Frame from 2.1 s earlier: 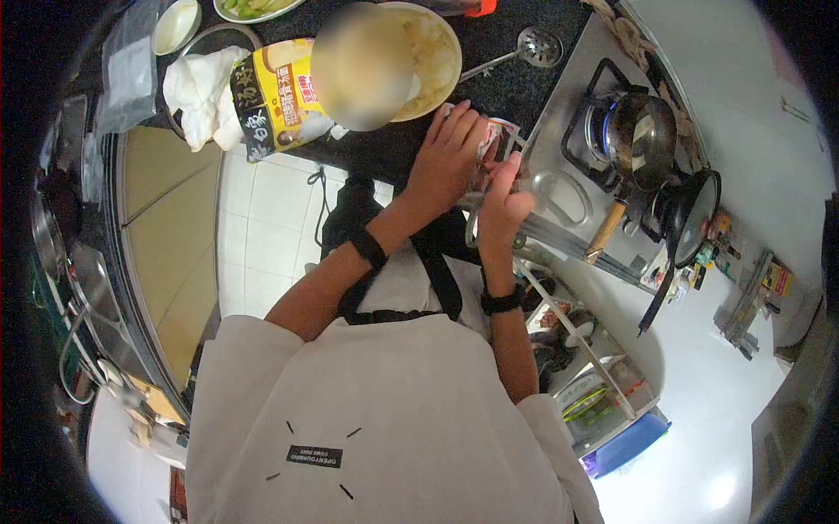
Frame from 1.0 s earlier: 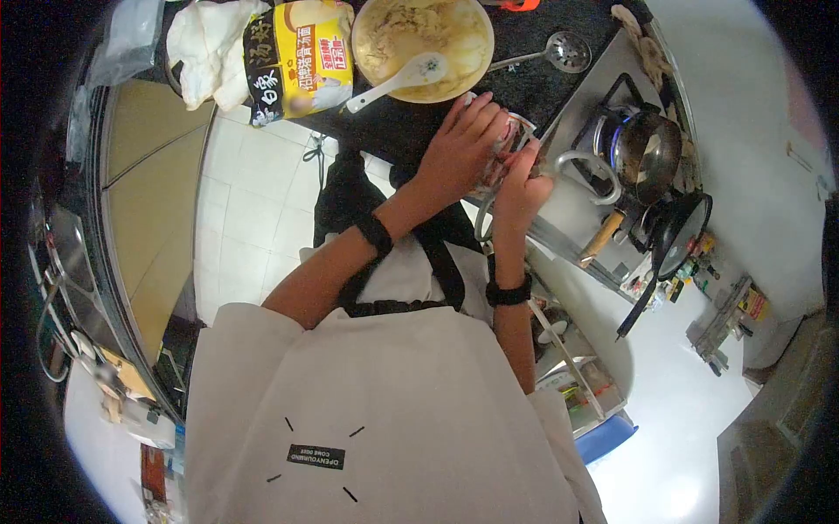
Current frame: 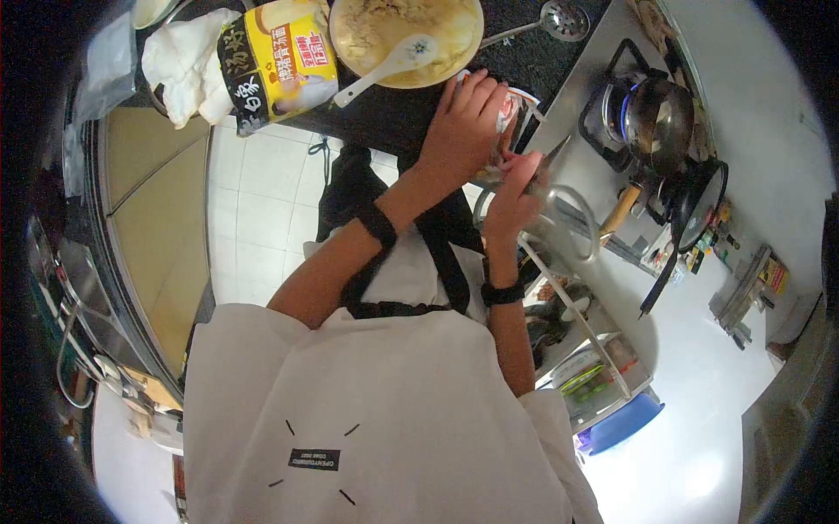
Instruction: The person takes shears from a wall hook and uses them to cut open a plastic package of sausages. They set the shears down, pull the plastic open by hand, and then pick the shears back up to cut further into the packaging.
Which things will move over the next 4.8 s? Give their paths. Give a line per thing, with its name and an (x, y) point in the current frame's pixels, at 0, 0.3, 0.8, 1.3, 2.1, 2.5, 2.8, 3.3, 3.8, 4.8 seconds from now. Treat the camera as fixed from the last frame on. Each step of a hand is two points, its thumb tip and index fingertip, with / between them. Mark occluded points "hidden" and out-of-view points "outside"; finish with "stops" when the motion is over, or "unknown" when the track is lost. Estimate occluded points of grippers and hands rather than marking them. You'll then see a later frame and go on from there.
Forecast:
metal kitchen shears: (540, 191) (549, 160) (551, 175) (551, 172) (542, 172) (551, 173) (552, 158) (553, 169) (549, 182) (546, 190)
right hand: (537, 156)/(509, 166) (540, 132)/(511, 153) (544, 144)/(514, 165) (543, 143)/(511, 161) (534, 142)/(509, 162) (542, 142)/(515, 164) (540, 131)/(514, 156) (552, 139)/(516, 158) (548, 146)/(515, 169) (540, 156)/(512, 174)

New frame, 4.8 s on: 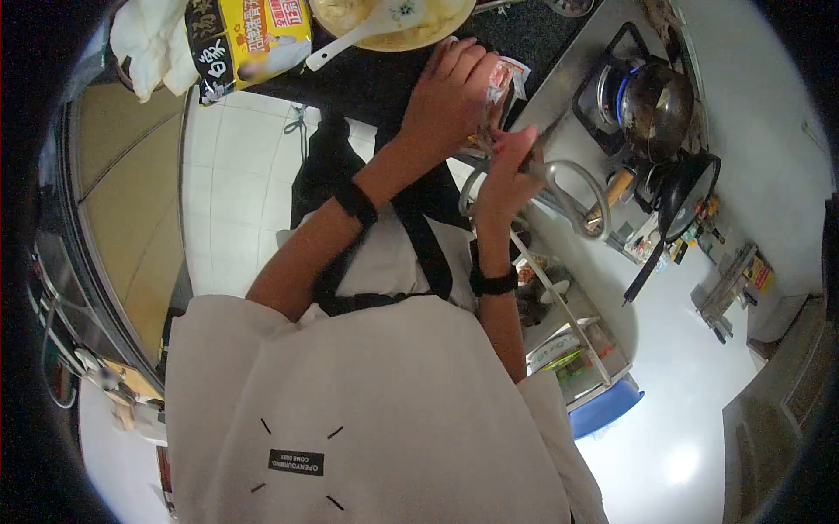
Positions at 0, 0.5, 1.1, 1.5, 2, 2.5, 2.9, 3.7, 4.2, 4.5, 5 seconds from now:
metal kitchen shears: (537, 168) (536, 172) (533, 198) (527, 195) (527, 196) (535, 181) (541, 165) (547, 175) (544, 164) (539, 153) (536, 148)
left hand: (492, 92)/(494, 56) (490, 92)/(491, 59) (490, 93)/(492, 60) (484, 87)/(493, 54) (483, 87)/(493, 54) (486, 91)/(494, 55) (489, 88)/(491, 53) (462, 127)/(430, 96) (468, 125)/(434, 92) stops
right hand: (532, 131)/(500, 149) (532, 131)/(501, 147) (531, 168)/(502, 177) (526, 159)/(493, 172) (526, 158)/(496, 175) (529, 144)/(497, 163) (532, 129)/(503, 154) (538, 138)/(504, 158) (537, 129)/(506, 150) (525, 118)/(497, 141) (523, 114)/(495, 137)

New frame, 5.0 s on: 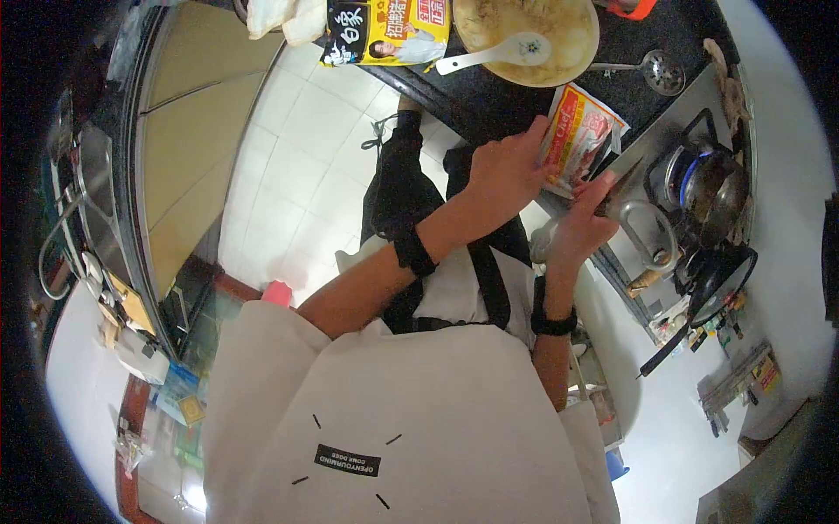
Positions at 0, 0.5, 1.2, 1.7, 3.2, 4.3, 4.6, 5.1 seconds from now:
metal kitchen shears: (612, 210) (617, 225) (617, 222) (620, 222) (623, 230) (582, 216) (588, 226) (615, 212)
left hand: (551, 170)/(539, 132) (548, 167)/(535, 132) (542, 170)/(532, 134) (543, 169)/(536, 134) (527, 157)/(524, 135) (579, 213)/(537, 234) (600, 202)/(563, 227) (676, 153)/(652, 135)
right hand: (609, 176)/(578, 190) (621, 190)/(585, 198) (618, 188)/(587, 199) (621, 187)/(588, 194) (634, 207)/(606, 218) (550, 268)/(580, 256) (541, 268)/(554, 273) (560, 249)/(571, 265)

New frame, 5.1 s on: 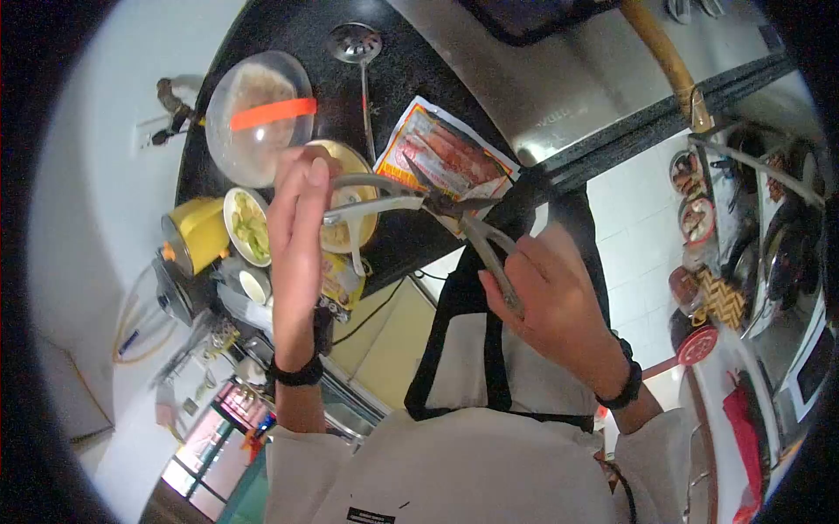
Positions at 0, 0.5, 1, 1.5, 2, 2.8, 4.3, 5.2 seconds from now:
metal kitchen shears: (443, 210) (443, 185) (442, 183) (423, 172) (411, 177) (429, 173) (434, 188) (477, 216)
left hand: (320, 166)/(328, 183) (327, 126)/(321, 163) (325, 126)/(320, 147) (343, 124)/(336, 138) (280, 137)/(273, 184) (313, 124)/(296, 162) (338, 197)/(319, 236) (518, 332)/(428, 316)
right hand: (495, 277)/(518, 275) (476, 268)/(502, 268) (471, 259)/(496, 272) (431, 256)/(466, 273) (388, 264)/(430, 280) (434, 268)/(459, 270) (416, 268)/(443, 273) (471, 301)/(509, 308)

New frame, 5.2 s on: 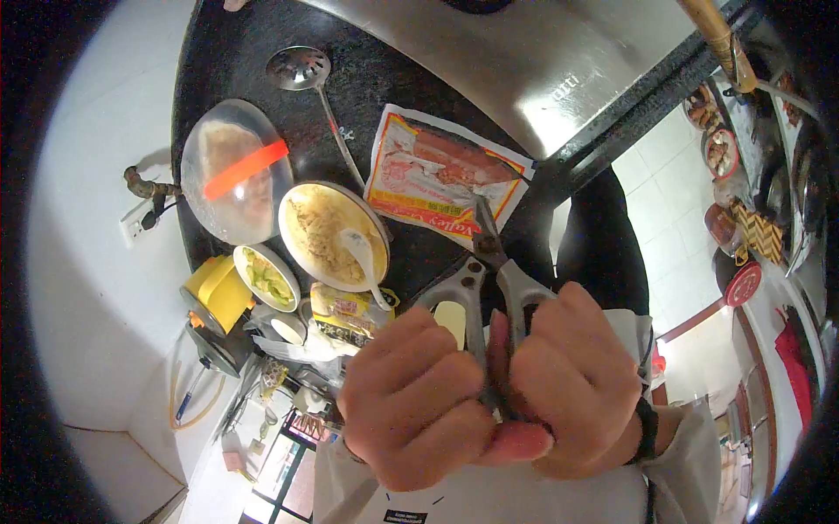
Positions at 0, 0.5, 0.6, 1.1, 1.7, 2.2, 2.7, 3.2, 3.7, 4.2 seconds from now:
metal kitchen shears: (489, 272) (515, 280) (512, 281) (460, 306) (536, 326) (631, 268) (613, 244) (611, 266) (576, 297) (530, 304)
left hand: (555, 415)/(450, 411) (571, 393)/(524, 411) (562, 389)/(490, 418) (436, 373)/(415, 392) (416, 322)/(403, 303) (470, 229)/(402, 197) (469, 230)/(398, 195) (478, 231)/(406, 196) (488, 238)/(430, 190) (491, 231)/(437, 190)
right hand: (499, 376)/(543, 390) (548, 403)/(548, 370) (532, 400)/(534, 368) (457, 383)/(452, 375) (551, 363)/(574, 385) (724, 330)/(738, 311) (692, 294)/(703, 316) (659, 304)/(688, 312) (591, 346)/(587, 363) (532, 358)/(550, 388)

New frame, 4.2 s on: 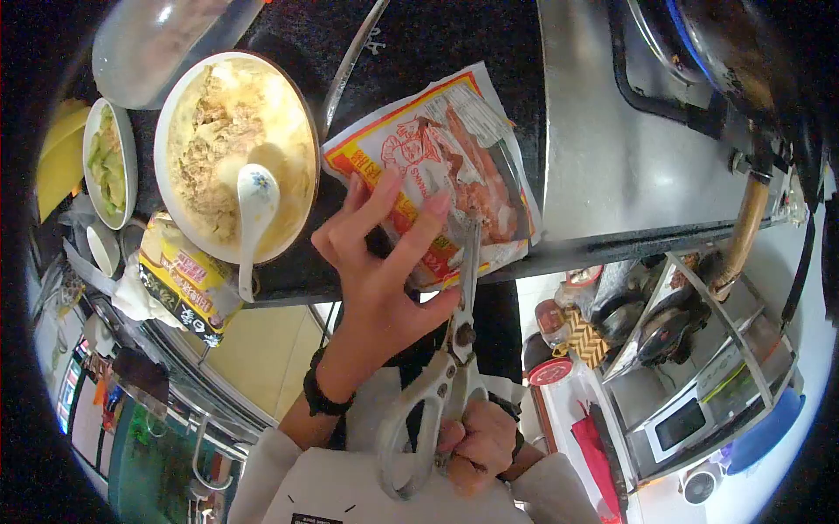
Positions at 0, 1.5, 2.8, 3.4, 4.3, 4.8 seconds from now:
metal kitchen shears: (452, 367) (650, 292) hidden hidden hidden (373, 239)
plastic package of sausages: (438, 177) (438, 163) outside hidden hidden hidden
left hand: (444, 273)/(444, 205) (459, 226)/(397, 207) unknown
right hand: (449, 426)/(464, 457) (678, 325)/(683, 356) unknown

